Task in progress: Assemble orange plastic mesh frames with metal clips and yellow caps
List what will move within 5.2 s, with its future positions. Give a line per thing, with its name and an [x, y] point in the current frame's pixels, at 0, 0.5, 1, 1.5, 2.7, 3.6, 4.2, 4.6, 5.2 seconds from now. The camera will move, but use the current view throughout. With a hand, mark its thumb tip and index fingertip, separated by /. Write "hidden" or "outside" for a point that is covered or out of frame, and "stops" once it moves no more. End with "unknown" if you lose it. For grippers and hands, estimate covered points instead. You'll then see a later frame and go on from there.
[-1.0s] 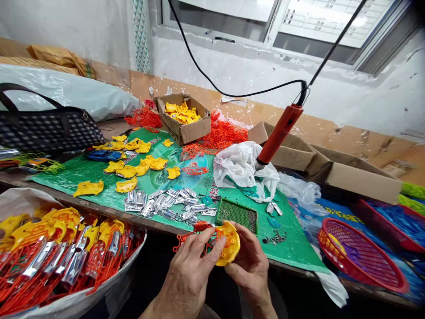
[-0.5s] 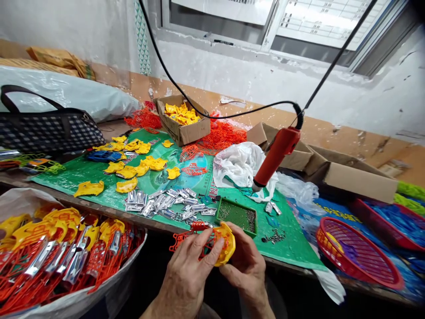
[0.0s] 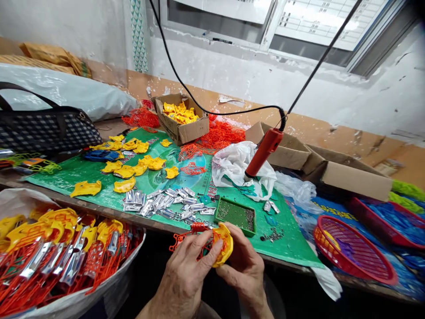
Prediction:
orange mesh frame assembly with yellow cap: [210, 243] [215, 251] [216, 266] [214, 291] [204, 295] [215, 298] [217, 265] [217, 266] [218, 261]
red electric screwdriver: [264, 153] [264, 153] [264, 153] [264, 153] [264, 153] [264, 153] [264, 153] [281, 138] [272, 154]
left hand: [200, 261]/[223, 242] [202, 267]/[226, 252] [211, 287]/[235, 271] [218, 292]/[224, 261] [214, 270]/[218, 271] [226, 269]/[229, 273] [226, 242]/[226, 250] [224, 244]/[227, 250] [225, 240]/[227, 249]
right hand: [219, 272]/[230, 232] [226, 283]/[235, 239] [217, 271]/[222, 244] [216, 242]/[225, 246] [210, 256]/[210, 258] [226, 260]/[222, 250] [289, 206]/[294, 198] [273, 155]/[281, 145] [257, 164]/[260, 154]

